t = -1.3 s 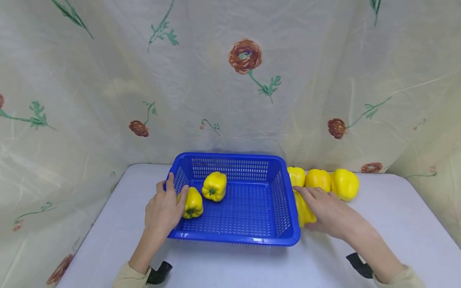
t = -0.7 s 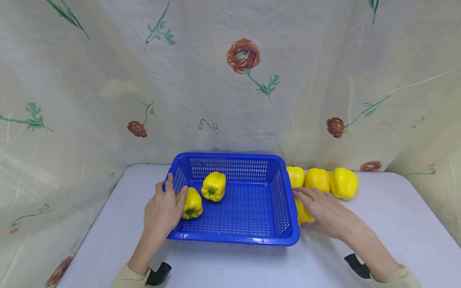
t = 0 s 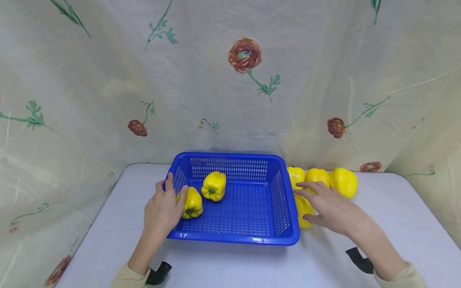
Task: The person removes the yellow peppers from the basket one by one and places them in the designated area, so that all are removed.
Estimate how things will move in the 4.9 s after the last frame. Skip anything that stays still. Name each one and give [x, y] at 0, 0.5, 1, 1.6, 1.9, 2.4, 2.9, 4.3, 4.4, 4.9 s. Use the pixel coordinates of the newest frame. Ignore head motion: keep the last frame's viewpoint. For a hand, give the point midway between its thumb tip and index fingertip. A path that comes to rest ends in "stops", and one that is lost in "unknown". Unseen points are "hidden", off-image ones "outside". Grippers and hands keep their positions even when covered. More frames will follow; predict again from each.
yellow bell pepper: [214, 186] [214, 186] [214, 186] [214, 186] [214, 186] [213, 186] [215, 186] [222, 185] stops
right hand: [299, 202] [287, 186] [258, 185] [231, 180] [224, 182] [222, 180] [220, 183] [228, 183] stops

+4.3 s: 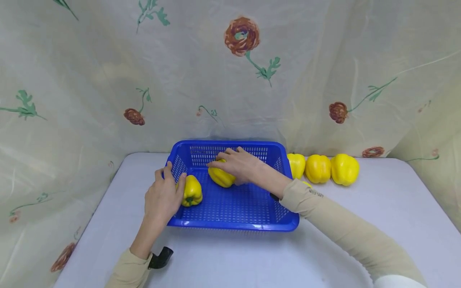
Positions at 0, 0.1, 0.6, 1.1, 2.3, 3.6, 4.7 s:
yellow bell pepper: [222, 174] [222, 174] [225, 174] [238, 165] [297, 170] [331, 198] [322, 199]
right hand: [227, 172] [228, 173] [229, 171] [242, 165] [297, 170] [327, 198] [315, 198]

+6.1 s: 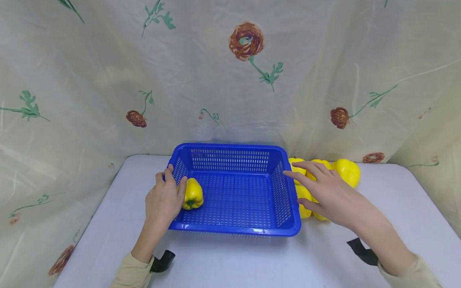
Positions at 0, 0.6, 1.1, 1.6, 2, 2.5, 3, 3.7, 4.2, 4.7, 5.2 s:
yellow bell pepper: [192, 194] [192, 194] [192, 194] [192, 194] [193, 194] [196, 191] [202, 191] [203, 194] [215, 191] [234, 183] [265, 174]
right hand: [293, 186] [257, 182] [231, 182] [212, 191] [205, 191] [206, 188] [213, 183] [208, 193] [221, 190] [238, 184] [267, 175]

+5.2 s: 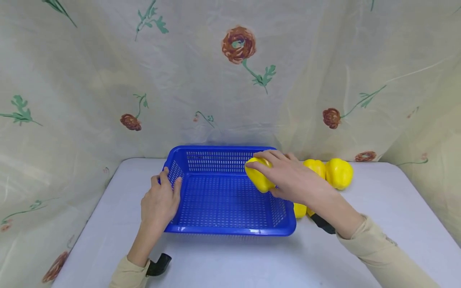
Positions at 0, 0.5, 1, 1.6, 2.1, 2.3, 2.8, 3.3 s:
yellow bell pepper: [260, 174] [296, 174] [330, 181] [351, 188] [351, 196] [346, 203] stops
right hand: [262, 176] [295, 176] [326, 182] [347, 189] [347, 197] [342, 203] [339, 202] [344, 189]

